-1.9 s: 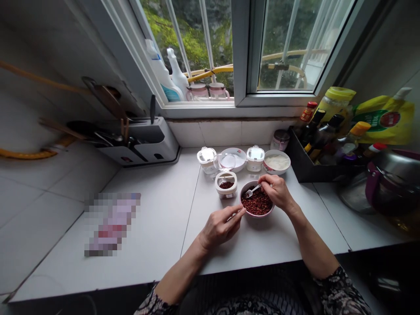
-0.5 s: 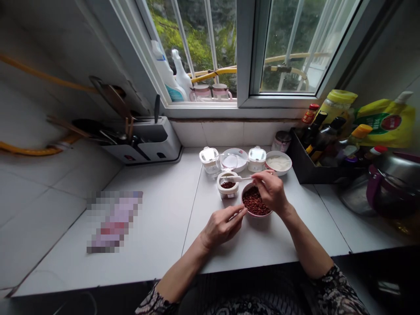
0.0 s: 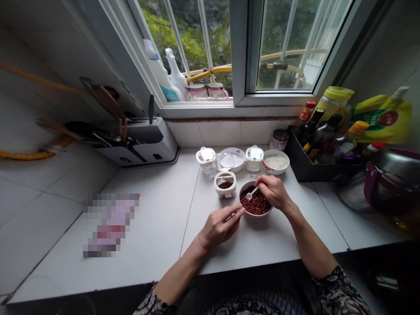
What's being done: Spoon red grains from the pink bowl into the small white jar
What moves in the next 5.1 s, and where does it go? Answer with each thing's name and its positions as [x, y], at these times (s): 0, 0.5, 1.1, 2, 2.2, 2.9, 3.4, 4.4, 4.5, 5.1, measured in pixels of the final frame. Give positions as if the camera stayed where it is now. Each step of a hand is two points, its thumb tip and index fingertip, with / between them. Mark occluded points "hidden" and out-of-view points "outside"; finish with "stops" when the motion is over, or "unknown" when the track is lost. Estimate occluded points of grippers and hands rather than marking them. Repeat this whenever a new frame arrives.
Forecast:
small white plastic spoon: [253, 192] [252, 192] [253, 190] [233, 180] [236, 179] [257, 192] [254, 193] [252, 193] [252, 193] [252, 186]
right hand: [260, 184]/[255, 189] [261, 184]/[257, 187] [262, 182]/[260, 184] [246, 179]/[238, 181] [251, 180]/[243, 181] [265, 183]/[261, 187] [263, 184]/[259, 187] [261, 183]/[257, 187] [261, 183]/[257, 186] [262, 178]/[259, 179]

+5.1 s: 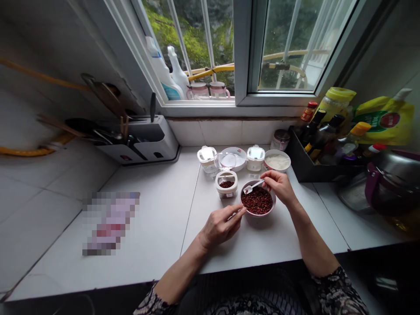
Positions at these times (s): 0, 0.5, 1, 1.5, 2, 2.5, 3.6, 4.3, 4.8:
small white plastic spoon: [254, 186] [238, 179] [257, 183] [253, 189] [254, 188] [253, 188] [238, 180] [254, 192] [256, 190]
right hand: [263, 178]/[260, 178] [249, 180]/[242, 179] [267, 178]/[261, 180] [262, 181]/[256, 184] [263, 181]/[257, 184] [263, 180]/[259, 182] [253, 183]/[244, 182] [262, 184]/[257, 188] [265, 182]/[260, 185]

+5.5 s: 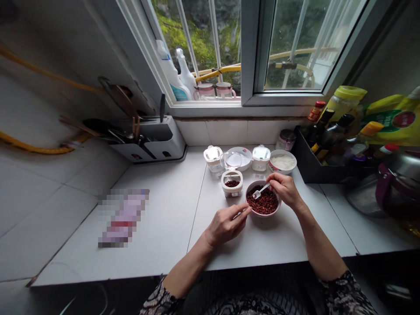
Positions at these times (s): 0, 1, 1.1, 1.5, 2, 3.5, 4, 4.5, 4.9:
small white plastic spoon: [262, 190] [250, 177] [258, 182] [259, 190] [259, 189] [259, 191] [250, 176] [260, 183] [261, 192]
right hand: [271, 181]/[266, 184] [262, 178]/[255, 178] [269, 177]/[264, 178] [266, 183]/[261, 187] [269, 181]/[265, 183] [269, 182]/[265, 185] [261, 173]/[257, 173] [271, 178]/[265, 180] [269, 185]/[265, 188]

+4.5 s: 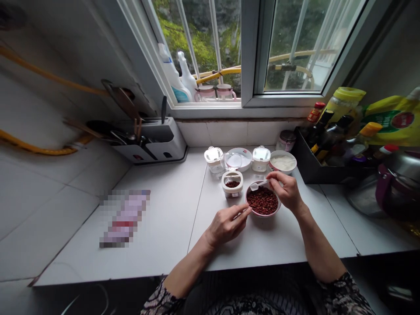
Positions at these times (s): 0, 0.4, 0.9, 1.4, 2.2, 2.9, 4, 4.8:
small white plastic spoon: [260, 184] [261, 192] [262, 190] [261, 190] [259, 184] [250, 178] [260, 191] [257, 183]
right hand: [271, 178]/[265, 180] [269, 185]/[265, 189] [271, 181]/[267, 184] [271, 181]/[267, 184] [269, 176]/[266, 178] [264, 178]/[256, 179] [269, 182]/[265, 185] [266, 176]/[264, 177]

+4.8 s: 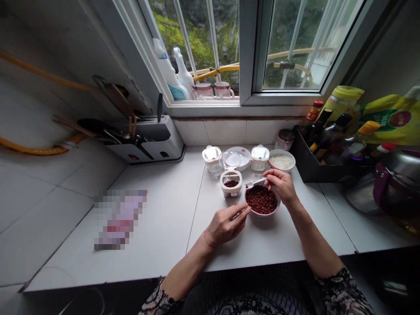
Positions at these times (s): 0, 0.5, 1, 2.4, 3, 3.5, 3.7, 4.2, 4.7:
small white plastic spoon: [256, 182] [238, 180] [262, 193] [259, 194] [259, 191] [246, 174] [239, 179] [258, 193] [260, 190]
right hand: [265, 175]/[263, 177] [250, 183]/[242, 184] [270, 183]/[266, 188] [267, 184]/[263, 188] [269, 182]/[265, 184] [257, 173]/[251, 173] [254, 181]/[244, 183] [265, 185]/[260, 190] [269, 182]/[265, 184]

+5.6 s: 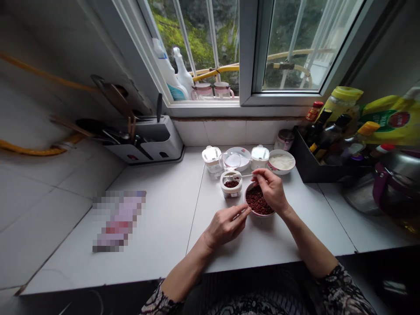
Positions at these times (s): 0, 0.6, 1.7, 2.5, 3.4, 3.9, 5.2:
small white plastic spoon: [245, 176] [259, 186] [258, 190] [257, 190] [249, 174] [251, 177] [259, 192]
right hand: [257, 175]/[252, 174] [267, 181]/[263, 185] [267, 182]/[262, 186] [268, 182]/[263, 185] [260, 171]/[255, 171] [262, 177]/[256, 178] [267, 182]/[263, 187]

